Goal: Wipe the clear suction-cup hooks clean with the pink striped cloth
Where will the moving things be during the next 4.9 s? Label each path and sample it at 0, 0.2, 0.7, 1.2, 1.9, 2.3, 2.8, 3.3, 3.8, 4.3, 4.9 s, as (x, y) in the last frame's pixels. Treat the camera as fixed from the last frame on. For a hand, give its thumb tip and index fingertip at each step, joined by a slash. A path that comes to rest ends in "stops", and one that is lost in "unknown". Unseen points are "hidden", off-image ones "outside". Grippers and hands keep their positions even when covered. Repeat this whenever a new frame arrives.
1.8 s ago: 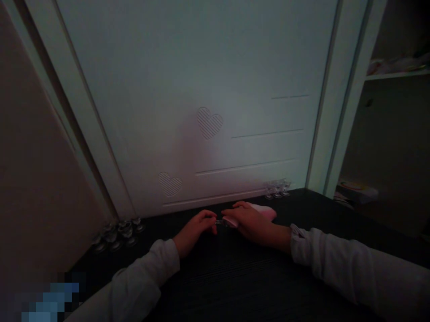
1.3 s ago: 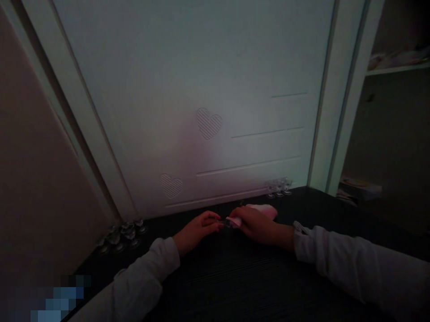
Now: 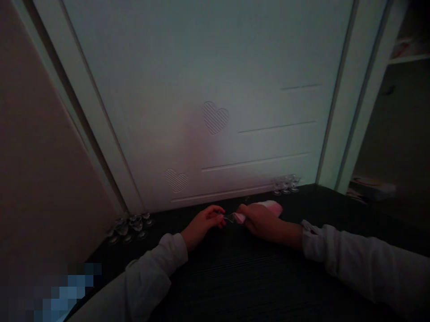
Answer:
left hand: (225, 216)/(225, 213) (224, 214)/(224, 212) (225, 216)/(224, 213) (229, 223)/(228, 218) (221, 208)/(225, 217) (222, 209)/(225, 215) (222, 210)/(225, 216) (222, 210)/(225, 217) (224, 212)/(226, 216) (226, 216)/(228, 213) (229, 221)/(230, 216)
right hand: (245, 219)/(239, 219) (241, 221)/(241, 221) (241, 219)/(235, 217) (242, 219)/(228, 216) (244, 217)/(234, 215) (242, 217)/(230, 214) (245, 216)/(238, 219) (243, 217)/(233, 218) stops

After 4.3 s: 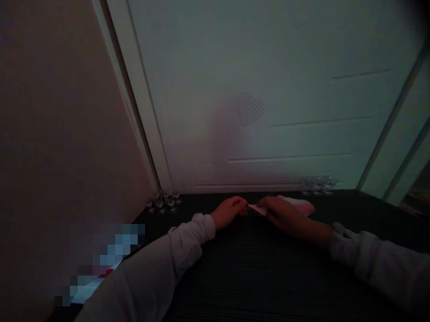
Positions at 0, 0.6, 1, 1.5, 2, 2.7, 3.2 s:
small clear suction-cup hook: (248, 209) (251, 209) (252, 211) (247, 196) (258, 203) (359, 167) hidden
left hand: (250, 205)/(251, 203) (252, 209)/(252, 205) (252, 213)/(250, 211) (247, 200)/(248, 201) (255, 212)/(251, 198) (254, 220)/(256, 213) (253, 219)/(254, 213)
right hand: (267, 213)/(257, 210) (267, 211)/(256, 209) (266, 206)/(257, 204) (260, 208)/(253, 196) (258, 200)/(257, 195) (351, 163)/(347, 162) unknown

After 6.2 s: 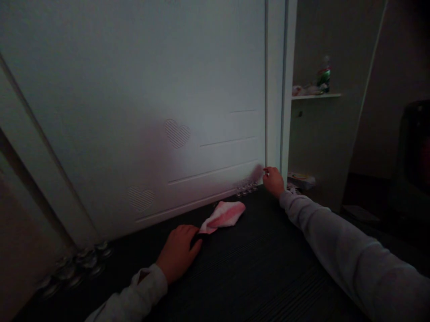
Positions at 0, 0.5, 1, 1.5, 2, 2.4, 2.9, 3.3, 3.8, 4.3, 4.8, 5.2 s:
small clear suction-cup hook: (104, 249) (104, 249) (104, 249) (104, 249) (101, 253) (130, 236) (194, 248) (201, 235) (193, 232) (195, 234) (199, 237) (200, 242)
left hand: (201, 240)/(201, 232) (200, 243)/(198, 228) (159, 226)/(158, 218) (106, 235)/(105, 230) (105, 242)/(105, 237) (132, 228)/(130, 225) (198, 245)/(196, 238) (205, 252)/(207, 245) (196, 245)/(197, 242) (197, 246)/(196, 238) (201, 248)/(202, 244) (206, 248)/(211, 238)
right hand: (261, 173)/(263, 168) (212, 215)/(210, 215) (209, 230)/(210, 232) (208, 230)/(210, 233) (208, 229)/(210, 233) (208, 230)/(210, 233) (208, 230)/(209, 232) (207, 231)/(203, 227) (206, 236)/(206, 238) (204, 249)/(198, 250) (203, 217)/(200, 223) (198, 232)/(193, 228)

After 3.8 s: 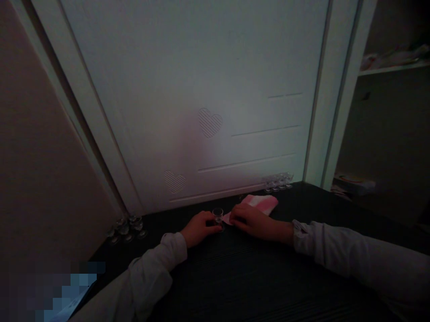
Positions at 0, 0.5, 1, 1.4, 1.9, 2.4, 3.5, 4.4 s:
pink striped cloth: (254, 207) (252, 208) (251, 204) (251, 211) (250, 209) (251, 209) (251, 209) (246, 210)
small clear suction-cup hook: (218, 217) (220, 219) (225, 222) (226, 227) (225, 223) (225, 219) stops
left hand: (221, 229)/(222, 226) (222, 230)/(221, 223) (226, 233)/(227, 230) (231, 234)/(236, 225) (230, 232)/(236, 223) (224, 223)/(226, 221) (223, 221)/(224, 226) (225, 221)/(226, 228)
right hand: (232, 222)/(231, 225) (229, 233)/(223, 233) (230, 204)/(226, 210) (225, 218)/(220, 213) (226, 221)/(217, 216) (230, 214)/(229, 215) (229, 216)/(232, 220) (229, 221)/(230, 219)

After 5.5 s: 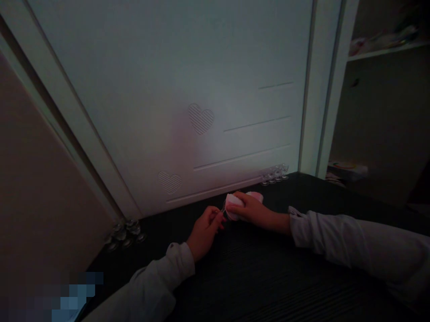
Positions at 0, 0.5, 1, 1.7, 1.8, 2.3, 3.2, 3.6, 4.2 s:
pink striped cloth: (241, 203) (240, 203) (240, 203) (242, 203) (243, 203) (243, 203) (248, 206) stops
left hand: (222, 213)/(222, 215) (224, 215)/(224, 218) (222, 220)/(220, 222) (220, 215)/(216, 226) (220, 212)/(216, 226) (218, 207)/(216, 223) (218, 208)/(225, 209) (217, 206)/(222, 204) (216, 206)/(220, 216)
right hand: (227, 207)/(229, 207) (227, 208)/(232, 209) (228, 205)/(229, 211) (228, 213)/(223, 208) (228, 217)/(222, 211) (231, 219)/(221, 220) (231, 224)/(220, 221) (230, 221)/(223, 219) (233, 222)/(222, 217)

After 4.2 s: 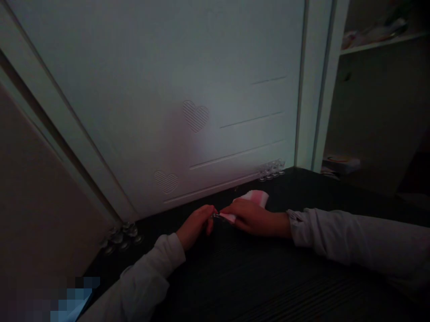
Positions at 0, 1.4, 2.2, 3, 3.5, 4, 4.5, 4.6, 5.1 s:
left hand: (214, 205)/(218, 214) (214, 204)/(219, 216) (211, 201)/(218, 217) (218, 210)/(216, 221) (217, 225)/(220, 211) (219, 224)/(219, 209) (216, 207)/(216, 215) (217, 209)/(217, 215) (217, 211)/(217, 210)
right hand: (231, 220)/(219, 216) (230, 216)/(221, 213) (231, 212)/(223, 210) (234, 215)/(223, 213) (233, 217)/(221, 215) (234, 213)/(224, 215) stops

